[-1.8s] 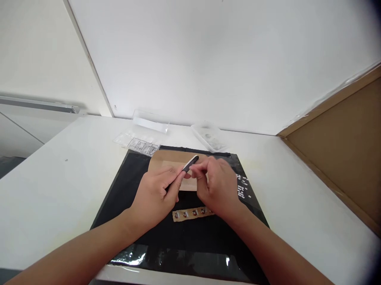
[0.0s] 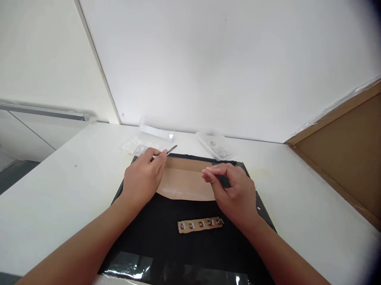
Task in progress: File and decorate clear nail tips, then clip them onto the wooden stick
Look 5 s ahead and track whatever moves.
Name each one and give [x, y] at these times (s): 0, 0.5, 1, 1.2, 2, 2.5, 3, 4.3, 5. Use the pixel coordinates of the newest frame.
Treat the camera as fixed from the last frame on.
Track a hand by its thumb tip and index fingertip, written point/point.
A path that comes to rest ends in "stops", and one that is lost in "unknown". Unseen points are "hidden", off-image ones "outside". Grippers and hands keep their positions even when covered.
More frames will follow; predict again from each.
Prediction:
black nail file: [166, 153] [160, 158] [153, 163] stops
clear nail tip: [202, 171] [201, 173] [194, 184] [195, 185] [197, 194] [196, 194] [200, 194] [199, 195] [196, 185]
left hand: [164, 159]/[167, 153] [171, 163]/[173, 161] [192, 183]/[197, 185] [195, 185]/[200, 185] [199, 194]/[190, 178] [198, 192]/[192, 187] [200, 196]/[197, 194] [198, 194]/[198, 191] [193, 187]/[192, 185]
right hand: [205, 171]/[208, 175] [203, 173]/[207, 178] [198, 184]/[206, 190] [199, 185]/[207, 193] [195, 197]/[201, 191] [196, 200]/[201, 195] [198, 196]/[205, 194] [200, 199]/[209, 201] [215, 181]/[202, 182]

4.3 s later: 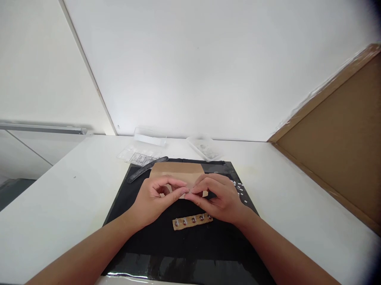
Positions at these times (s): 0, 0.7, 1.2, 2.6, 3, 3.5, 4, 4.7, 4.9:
clear nail tip: [188, 191] [184, 183] [182, 183] [187, 188] [187, 188] [187, 189] [187, 190] [187, 190] [186, 194]
left hand: [186, 190]/[186, 188] [182, 185]/[182, 183] [182, 182]/[182, 182] [186, 188]/[182, 186] stops
right hand: [188, 195]/[196, 195] [200, 178]/[189, 180] [190, 188]/[182, 182] [188, 191]/[189, 187] [188, 193]/[188, 185] [188, 192]/[188, 186] [188, 192]/[193, 189] [189, 191]/[195, 191] [186, 196]/[195, 194]

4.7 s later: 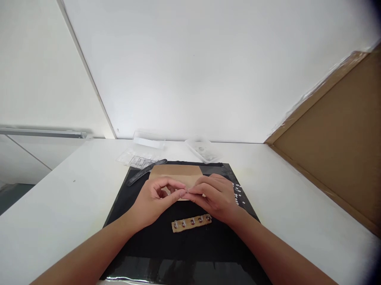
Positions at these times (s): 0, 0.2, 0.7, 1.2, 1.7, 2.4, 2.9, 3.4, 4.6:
clear nail tip: [186, 192] [184, 196] [185, 194] [185, 196] [193, 219] stops
left hand: [184, 191]/[185, 189] [184, 191]/[181, 185] [186, 193]/[180, 189] [187, 195]/[179, 193] [176, 186]/[175, 191] [176, 190]/[176, 193] stops
right hand: [187, 193]/[193, 192] [184, 198]/[193, 196] [182, 204]/[189, 191] [183, 204]/[193, 198] [190, 235]/[201, 216] [193, 235]/[201, 221] [192, 235]/[201, 221] [193, 233]/[200, 221] [195, 188]/[197, 191]

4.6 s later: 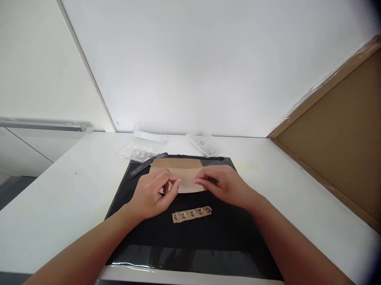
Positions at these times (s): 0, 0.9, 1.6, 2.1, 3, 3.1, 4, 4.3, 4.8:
black nail file: [147, 163] [147, 163] [147, 163] [147, 163] hidden hidden [149, 152] [150, 150] [159, 151]
left hand: [176, 182]/[176, 187] [165, 174]/[146, 146] [159, 166]/[148, 157] [148, 157]/[147, 148] [151, 162]/[153, 158] [149, 161]/[153, 158] [148, 160]/[150, 154] [149, 159]/[150, 152] [156, 160]/[159, 150]
right hand: [196, 180]/[198, 183] [221, 160]/[217, 160] [217, 167]/[216, 168] [218, 162]/[218, 166] [217, 157]/[213, 157] [217, 158]/[214, 160] [216, 158]/[220, 163] stops

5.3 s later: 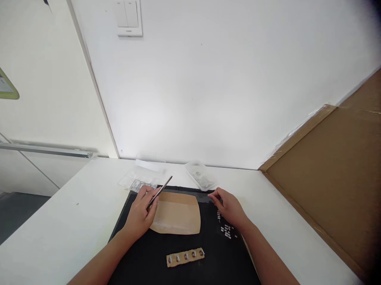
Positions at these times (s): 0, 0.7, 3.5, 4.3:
black nail file: [157, 195] [162, 200] hidden [175, 209]
clear nail tip: hidden [235, 186] [233, 200] [182, 206]
right hand: [210, 194]/[214, 199] [236, 185]/[239, 191] [235, 199]/[238, 205] [184, 207]/[186, 212]

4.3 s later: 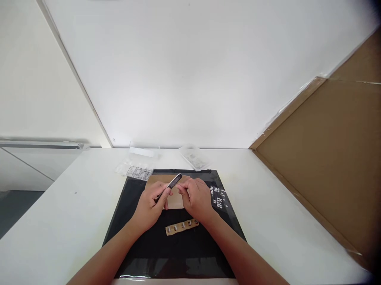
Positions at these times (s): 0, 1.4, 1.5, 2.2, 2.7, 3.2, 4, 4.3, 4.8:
left hand: [170, 190]/[173, 196] [172, 194]/[176, 202] [171, 194]/[175, 201] [170, 196]/[178, 195] [169, 197]/[177, 191] [169, 196]/[177, 191] [169, 195]/[177, 185] [169, 195]/[177, 187] [166, 195]/[172, 183]

